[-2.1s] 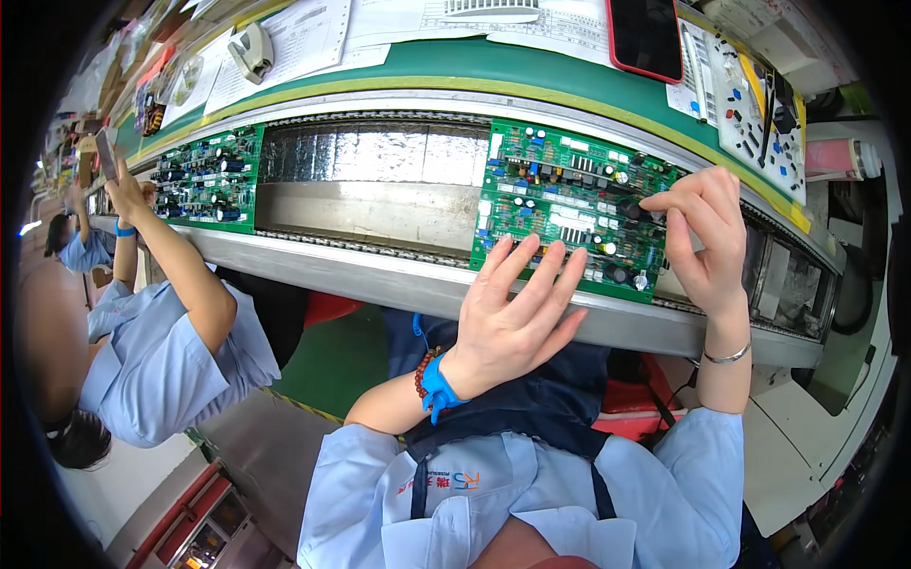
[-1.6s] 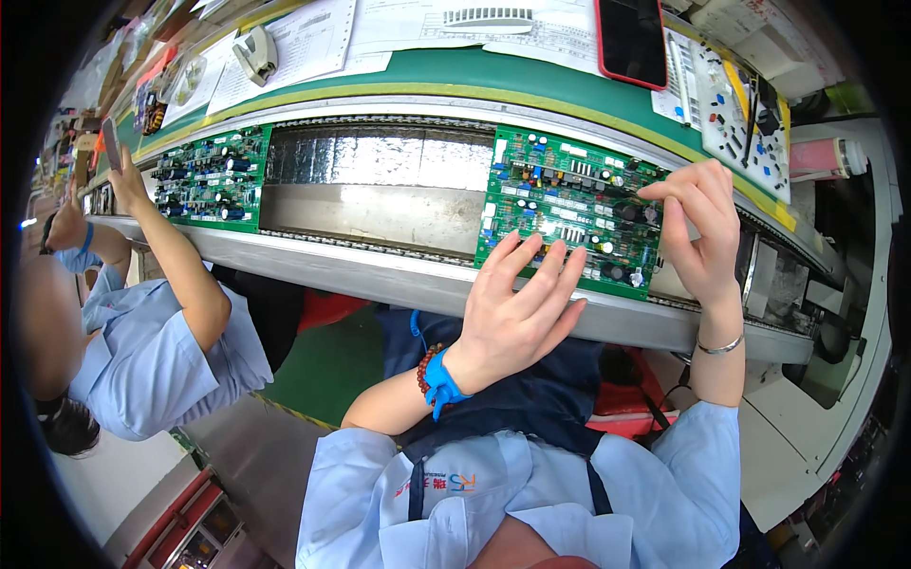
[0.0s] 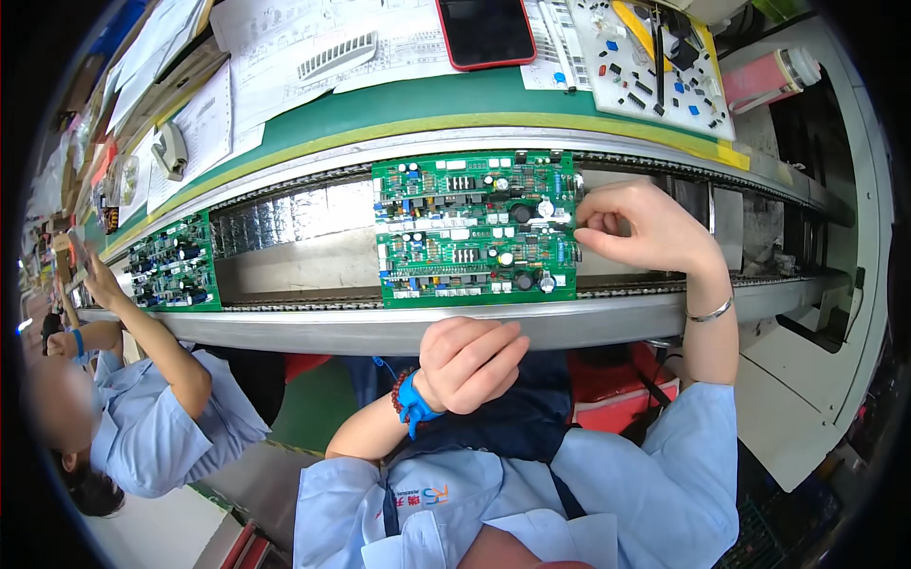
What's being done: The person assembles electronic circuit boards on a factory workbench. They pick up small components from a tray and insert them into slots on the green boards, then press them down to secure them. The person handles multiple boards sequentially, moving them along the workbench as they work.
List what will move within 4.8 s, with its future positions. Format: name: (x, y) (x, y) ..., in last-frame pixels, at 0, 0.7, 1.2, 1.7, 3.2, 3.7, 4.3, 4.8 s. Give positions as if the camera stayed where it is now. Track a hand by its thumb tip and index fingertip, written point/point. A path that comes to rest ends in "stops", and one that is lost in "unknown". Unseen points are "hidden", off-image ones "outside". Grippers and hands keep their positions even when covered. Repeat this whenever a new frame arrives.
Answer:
green circuit board: (477, 229) (469, 229) (476, 228) (483, 227) (504, 229) (512, 228) (522, 227) (530, 225)
left hand: (505, 346)/(522, 338) (503, 349)/(524, 341) (510, 348)/(523, 341) (506, 349)/(523, 340) (492, 349)/(507, 341) (494, 353)/(512, 345) (500, 364)/(517, 358) (506, 372)/(520, 366)
right hand: (588, 239)/(592, 229) (574, 257)/(586, 235) (584, 312)/(533, 215) (575, 307)/(538, 213) (599, 197)/(623, 203) (630, 164)/(618, 151) (623, 206)/(594, 194) (623, 221)/(602, 219)

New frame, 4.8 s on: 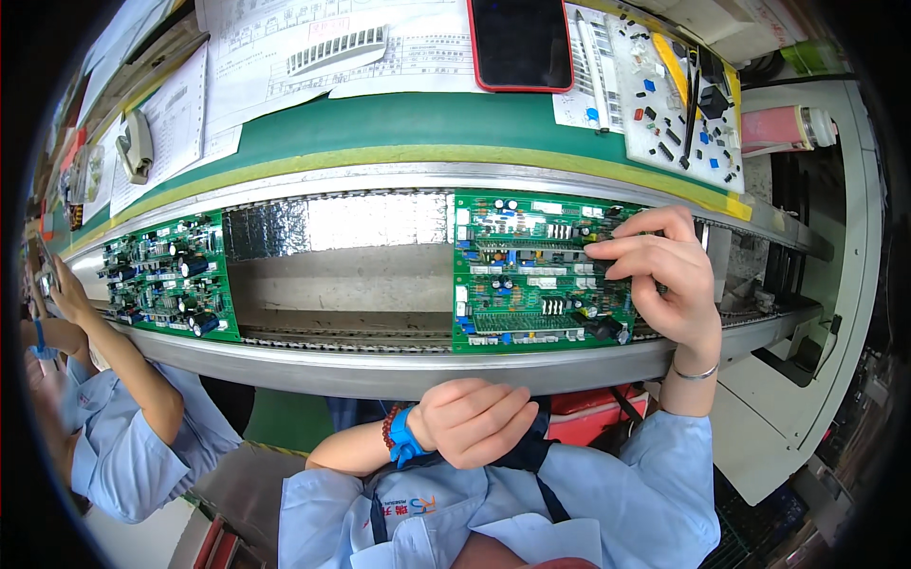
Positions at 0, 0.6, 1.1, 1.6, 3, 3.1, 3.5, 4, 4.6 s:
green circuit board: (545, 269) (559, 270) (573, 269) (585, 273) (628, 358) (628, 368) (649, 340) (732, 309) (745, 342)
green circuit board: (191, 275) (191, 275) (191, 275) (191, 275) (191, 275) (191, 275) (259, 272) (285, 253) (471, 262)
right hand: (637, 274)/(620, 275) (650, 266)/(635, 267) (673, 257)/(667, 259) (682, 250)/(671, 252) (574, 301)/(559, 285) (551, 303)/(538, 281) (569, 281)/(566, 256) (651, 254)/(661, 245) (455, 156)/(459, 134)

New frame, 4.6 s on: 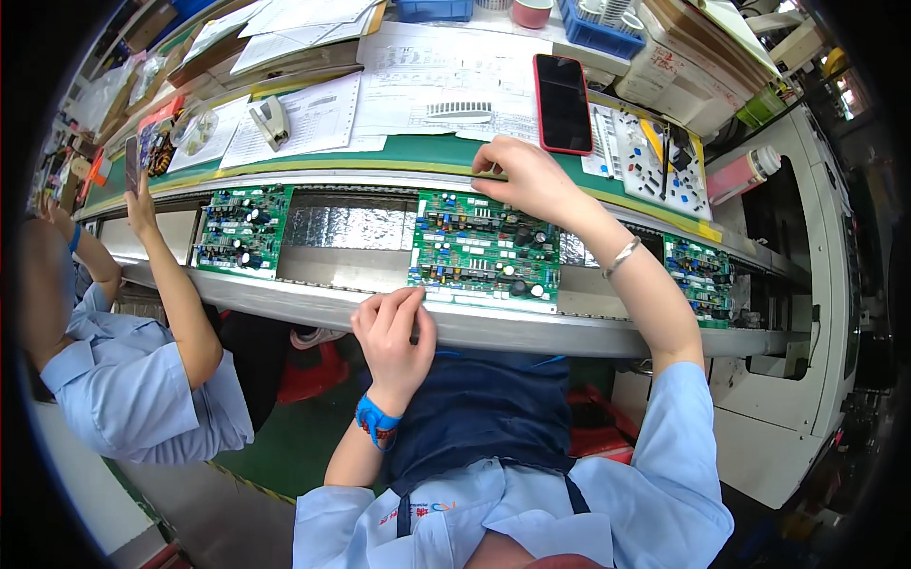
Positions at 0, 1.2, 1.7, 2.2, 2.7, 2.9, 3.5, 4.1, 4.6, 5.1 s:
green circuit board: (485, 250) (513, 255) (513, 255) (513, 255) (513, 255) (513, 255) (524, 259) stops
white sheet of barcode labels: (460, 112) (463, 109) (464, 248) (488, 325) (492, 338) (475, 352) (436, 355) (441, 338) (444, 361) (434, 354)
left hand: (417, 311)/(421, 291) (417, 327)/(424, 305) (486, 327)/(433, 253) (538, 321)/(532, 308) (541, 332)/(534, 328) (524, 337)/(521, 330) (483, 339)/(477, 335) (481, 333)/(479, 326) (467, 347)/(465, 340) (454, 337)/(452, 329)
right hand: (480, 184)/(483, 171) (476, 116)/(481, 93) (512, 253)/(509, 229) (540, 322)/(545, 311) (567, 334)/(575, 322) (590, 304)/(597, 295) (578, 314)/(576, 304) (591, 310)/(585, 301) (588, 323)/(587, 324) (665, 282)/(659, 283)

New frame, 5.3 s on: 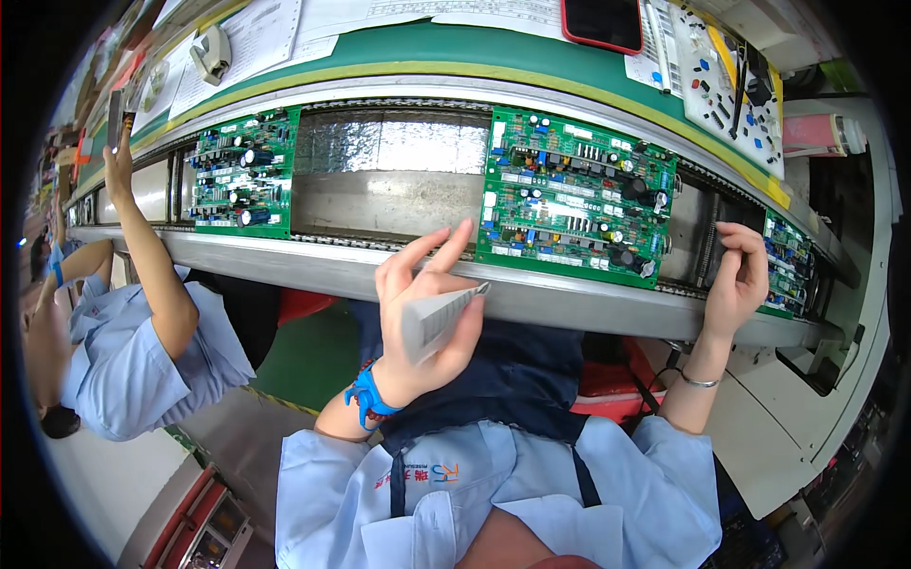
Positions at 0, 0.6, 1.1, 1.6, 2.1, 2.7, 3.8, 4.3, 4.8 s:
green circuit board: (787, 266) (787, 266) (787, 266) (799, 268) (797, 272) (814, 286) (861, 273) stops
white sheet of barcode labels: (434, 319) (364, 283) (363, 284) (358, 279) (350, 274) (344, 274) (307, 275) (299, 276) (291, 276)
left hand: (473, 295)/(470, 287) (424, 253)/(418, 236) (427, 255)/(419, 237) (415, 253)/(412, 234) (402, 250)/(400, 231) (399, 245)/(396, 230) (364, 247)/(357, 229) unknown
right hand: (731, 245)/(724, 243) (702, 241)/(696, 225) (684, 254)/(689, 214) (740, 246)/(748, 226) (747, 256)/(757, 244) (781, 261)/(788, 256) (667, 246)/(661, 231) (664, 246)/(662, 232) (686, 237)/(678, 217)

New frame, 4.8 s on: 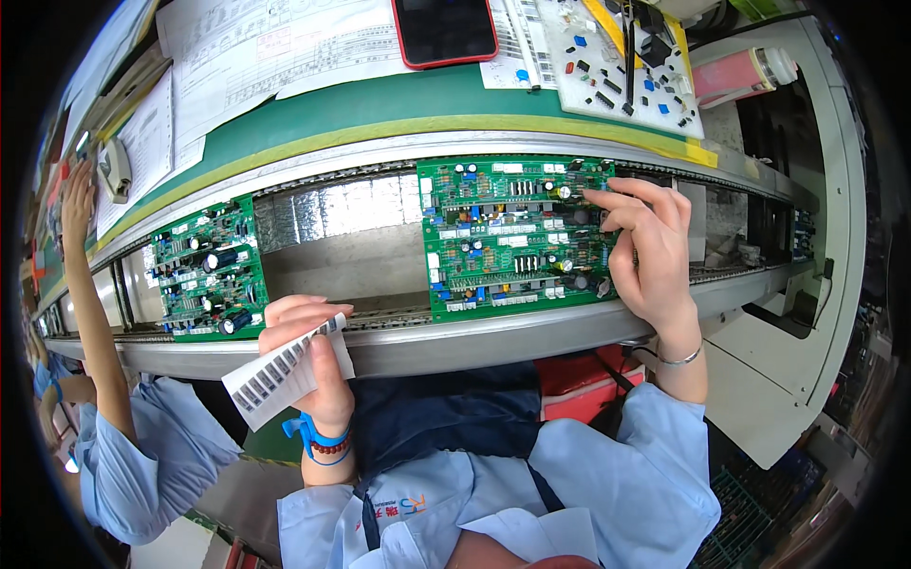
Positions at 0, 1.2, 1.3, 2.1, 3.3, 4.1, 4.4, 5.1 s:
green circuit board: (517, 238) (522, 237) (522, 237) (525, 238) (527, 243) (535, 239) (539, 238) (546, 237)
white sheet of barcode labels: (285, 371) (263, 371) (262, 370) (251, 373) (245, 382) (267, 415) (269, 414) (261, 413)
left hand: (322, 336)/(317, 321) (294, 338)/(288, 326) (293, 337)/(288, 326) (282, 340)/(277, 329) (279, 351)/(276, 335) (302, 379)/(293, 364) (307, 369)/(292, 368) (298, 379)/(287, 365)
right hand: (623, 239)/(610, 225) (648, 213)/(634, 193) (651, 213)/(637, 193) (666, 234)/(656, 217) (602, 260)/(583, 248) (607, 262)/(592, 254) (609, 259)/(595, 249) (614, 258)/(600, 247)

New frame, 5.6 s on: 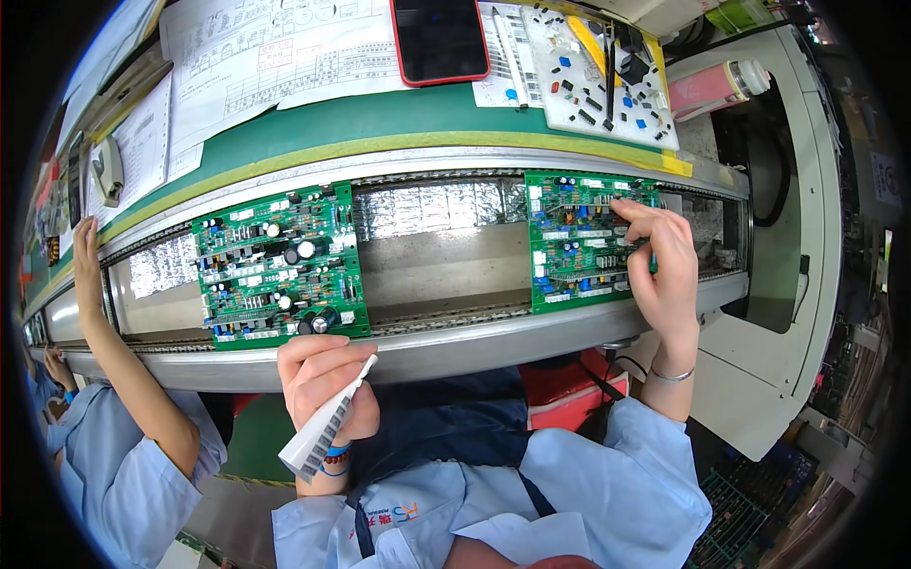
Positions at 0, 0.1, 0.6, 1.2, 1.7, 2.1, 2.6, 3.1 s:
white sheet of barcode labels: (323, 422) (323, 423) (315, 420) (306, 415) (316, 408) (308, 412) (294, 416) (290, 414)
left hand: (367, 377)/(352, 366) (365, 377)/(350, 366) (359, 377)/(347, 363) (353, 368)/(349, 359) (364, 380)/(362, 376) (347, 388)/(349, 381) (319, 391)/(323, 386) (317, 391)/(319, 384)
right hand: (646, 247)/(636, 237) (647, 248)/(637, 238) (648, 247)/(640, 238) (542, 298)/(526, 285) (382, 389)/(364, 366) (369, 393)/(361, 389) (389, 305)/(378, 291) (382, 241)/(378, 227)

